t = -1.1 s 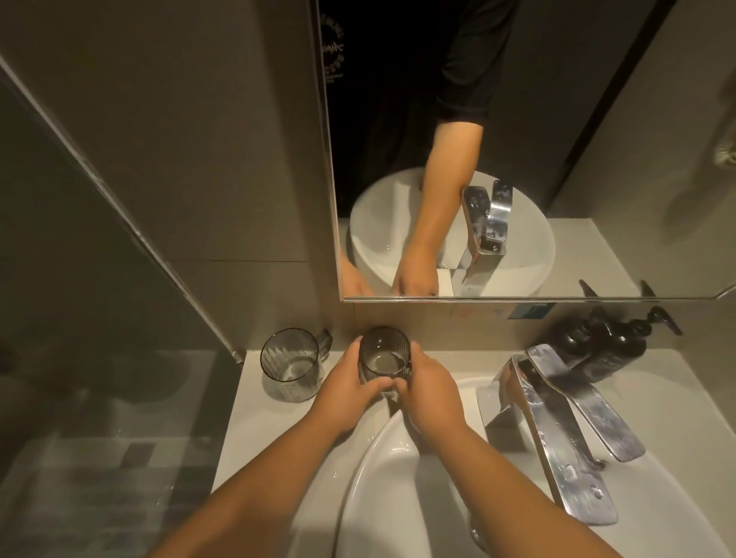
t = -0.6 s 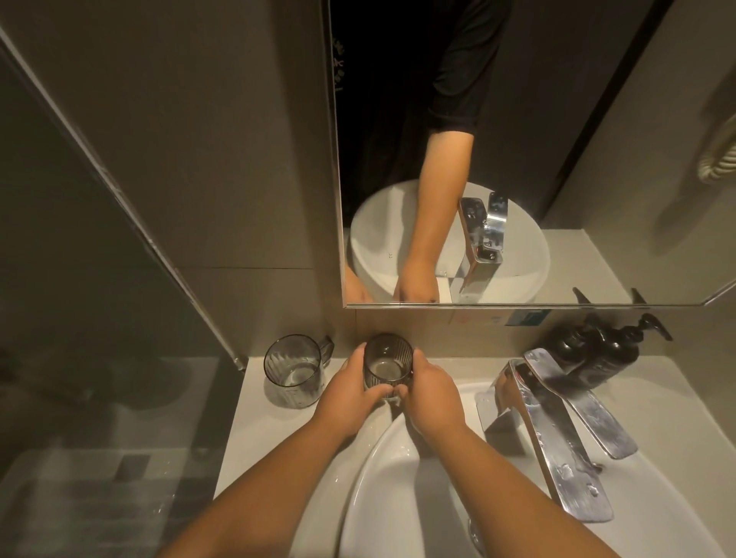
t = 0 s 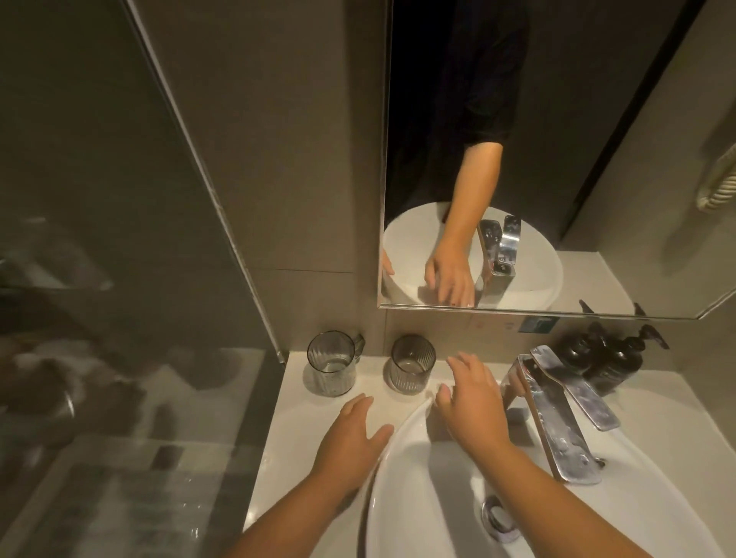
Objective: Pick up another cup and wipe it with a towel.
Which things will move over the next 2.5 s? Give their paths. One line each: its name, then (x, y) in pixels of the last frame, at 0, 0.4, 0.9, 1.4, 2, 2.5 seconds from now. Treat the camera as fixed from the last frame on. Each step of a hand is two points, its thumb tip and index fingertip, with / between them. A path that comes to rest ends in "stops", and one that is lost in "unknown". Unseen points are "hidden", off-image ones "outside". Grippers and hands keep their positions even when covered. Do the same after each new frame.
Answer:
ribbed glass mug with handle: (333, 361) (333, 361) (332, 353) (344, 358) (349, 358) (351, 357)
left hand: (387, 421)/(367, 390) (340, 389)/(321, 369) (339, 374)/(316, 349) (336, 370)/(326, 346) (324, 362)/(341, 352) (325, 358)/(343, 343)
right hand: (445, 388)/(448, 361) (376, 376)/(372, 348) (344, 368)/(351, 339) (349, 376)/(367, 358) (351, 369)/(370, 356) (352, 368)/(367, 359)

